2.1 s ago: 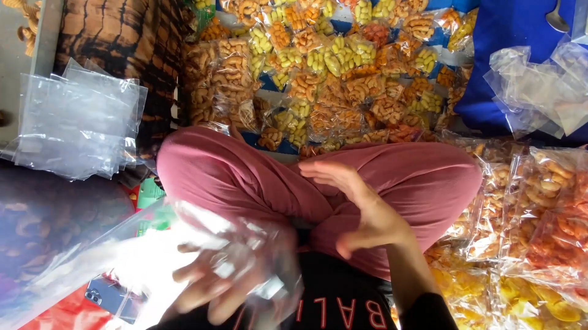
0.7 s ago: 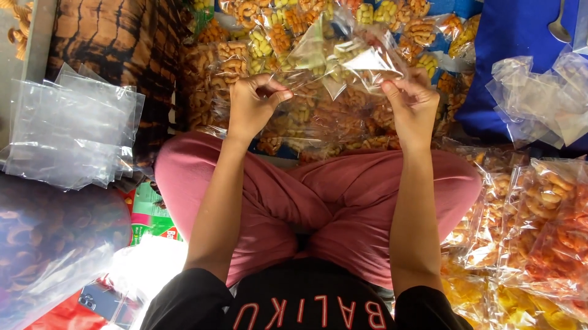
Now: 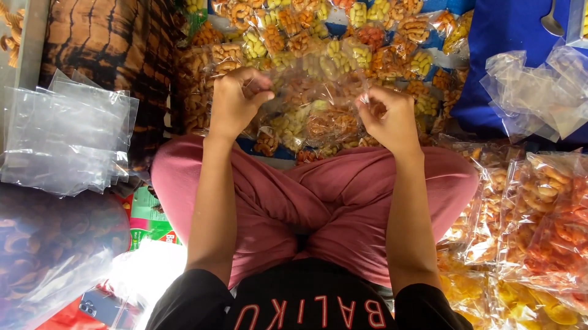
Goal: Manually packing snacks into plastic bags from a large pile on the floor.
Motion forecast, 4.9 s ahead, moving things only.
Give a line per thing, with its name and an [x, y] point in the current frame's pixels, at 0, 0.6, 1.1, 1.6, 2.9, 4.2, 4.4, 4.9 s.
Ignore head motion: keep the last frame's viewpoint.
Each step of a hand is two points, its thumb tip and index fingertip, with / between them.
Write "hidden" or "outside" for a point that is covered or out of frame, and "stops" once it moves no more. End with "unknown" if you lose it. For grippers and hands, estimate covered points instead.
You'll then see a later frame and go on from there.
large clear plastic bag: [314, 96] [315, 78] [304, 98] [276, 96] [277, 75] [282, 84] [285, 84] [276, 70]
left hand: [275, 94]/[269, 87] [228, 55]/[240, 55] [288, 100]/[290, 74] [293, 109]/[309, 102] [264, 100]/[272, 58] [267, 106]/[285, 68] [270, 107]/[286, 68] [267, 100]/[270, 52]
right hand: [362, 101]/[357, 102] [373, 89]/[369, 96] [343, 112]/[335, 106] [329, 122]/[322, 113] [402, 73]/[440, 68] [409, 80]/[429, 65] [402, 93]/[397, 64] [360, 85]/[350, 59]

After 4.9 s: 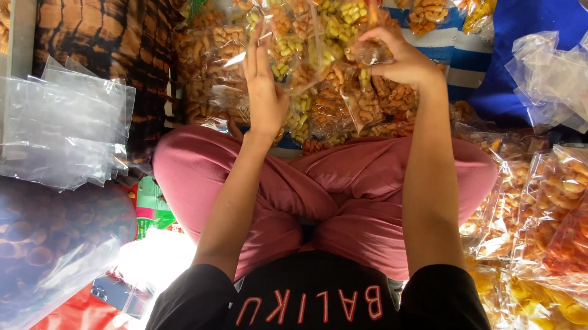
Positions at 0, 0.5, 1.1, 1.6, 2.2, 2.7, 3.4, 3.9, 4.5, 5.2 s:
large clear plastic bag: [280, 53] [272, 54] [275, 58] [262, 61] [258, 62] [269, 64] [270, 75] [257, 73] stops
small packet of curly orange snacks: hidden hidden hidden [356, 72] [339, 83] [347, 62] [320, 85] [263, 70] [253, 67] [256, 66]
left hand: [271, 87]/[274, 34] [266, 81]/[280, 42] [257, 80]/[278, 49] [258, 77]/[239, 23] [258, 74]/[242, 21] [271, 87]/[291, 43] [297, 97]/[311, 49] [291, 100]/[309, 46] [280, 100]/[282, 28] [277, 102]/[288, 42]
right hand: [372, 70]/[362, 40] [360, 87]/[395, 40] [349, 114]/[349, 82] [354, 64]/[356, 63] [345, 75]/[348, 71] [365, 48]/[354, 41] [312, 70]/[334, 55] [294, 85]/[293, 64] [305, 102]/[296, 67] [319, 72]/[313, 66]

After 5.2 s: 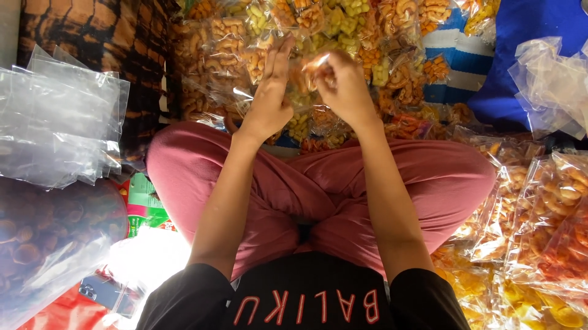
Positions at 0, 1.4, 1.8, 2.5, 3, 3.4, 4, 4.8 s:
large clear plastic bag: [262, 69] [266, 42] [259, 39] [252, 42] [266, 38] [274, 38] [304, 61] [311, 83]
small packet of curly orange snacks: [258, 62] [260, 44] [259, 39] [257, 33] [266, 35] [270, 39] hidden hidden
small packet of curly orange snacks: [401, 16] [401, 16] [401, 16] [401, 16] [401, 16] [397, 15] [365, 42] [306, 86]
small packet of curly orange snacks: [435, 11] [435, 11] [435, 11] [435, 11] [435, 11] [435, 11] [435, 11] outside
tiny packet of orange snacks: hidden [267, 132] [267, 132] [267, 132] [296, 90] [285, 99] hidden hidden
left hand: [278, 100]/[292, 38] [242, 71]/[195, 9] [236, 68]/[187, 11] [239, 73]/[179, 9] [241, 71]/[187, 9] [249, 73]/[199, 4] [275, 87]/[285, 24] [295, 98]/[318, 38]
right hand: [322, 71]/[317, 64] [358, 79]/[346, 78] [308, 116]/[304, 88] [269, 136]/[256, 115] [295, 98]/[295, 80] [366, 35]/[412, 2] [366, 46]/[370, 26] outside

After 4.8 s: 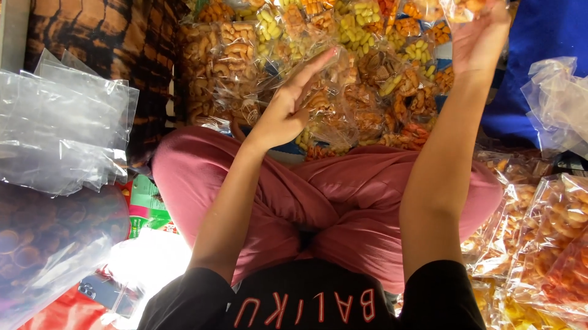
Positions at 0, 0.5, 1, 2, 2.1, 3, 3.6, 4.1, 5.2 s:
large clear plastic bag: [322, 96] [310, 92] [314, 81] [324, 91] [326, 90] [319, 90] [320, 89] [315, 89] [300, 88]
small packet of curly orange snacks: [464, 9] [333, 106] [317, 80] [308, 83] [312, 81] [305, 81] [310, 84] [309, 81] [295, 86]
left hand: [304, 110]/[332, 53] [305, 111]/[335, 60] [336, 133]/[355, 82] [328, 148]/[358, 108] [326, 150]/[360, 112] [326, 147]/[350, 110] [333, 149]/[351, 114] [332, 148]/[349, 114] [339, 148]/[349, 124]
right hand: outside [349, 96]/[348, 95] [337, 81]/[346, 57] [421, 50]/[418, 43] [411, 49]/[416, 36] outside [334, 3]/outside outside unknown

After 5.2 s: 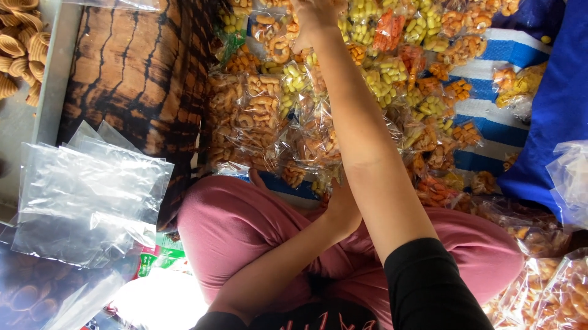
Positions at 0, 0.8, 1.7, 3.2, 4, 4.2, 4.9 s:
large clear plastic bag: [322, 138] [354, 152] [357, 165] [339, 162] [356, 168] [370, 168] [391, 204]
small packet of curly orange snacks: [319, 139] [340, 146] [343, 152] hidden hidden hidden hidden
bunch of orange snack packets: hidden [404, 77] [473, 155] [331, 157] [357, 164] [368, 169] [381, 202]
left hand: [358, 201]/[369, 177] [367, 198]/[385, 165] [334, 199]/[369, 167] [352, 193]/[393, 166] [326, 188]/[335, 193] [326, 184]/[336, 179] [334, 223]/[373, 208]

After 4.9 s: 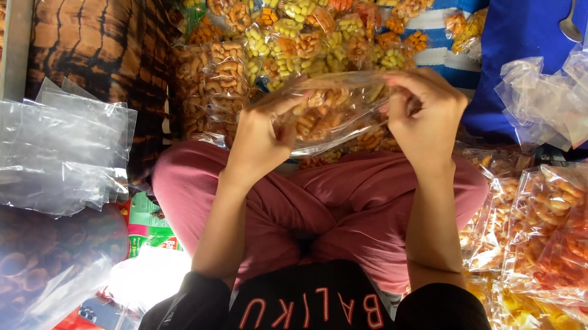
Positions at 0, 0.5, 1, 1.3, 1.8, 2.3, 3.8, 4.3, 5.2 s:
large clear plastic bag: [335, 110] [368, 125] [366, 163] [406, 177] [396, 150] [386, 166] [390, 180] [393, 180] [385, 180]
bunch of orange snack packets: [326, 110] [335, 115] [352, 158] [392, 177] [377, 136] [363, 157] [376, 180] [378, 180] [374, 176]
left hand: [287, 138]/[316, 111] [332, 159]/[355, 99] [384, 235]/[430, 219] [371, 297]/[401, 305] [332, 123]/[364, 129] [315, 124]/[357, 125] [351, 152]/[360, 146] [349, 151]/[358, 151] [340, 142]/[352, 144]
right hand: [403, 91]/[379, 81] [395, 152]/[370, 133] [382, 171]/[375, 129] [422, 222]/[427, 155] [384, 170]/[415, 128] [382, 162]/[361, 136] [359, 180]/[368, 146] [366, 177]/[357, 144] [356, 155]/[342, 134]

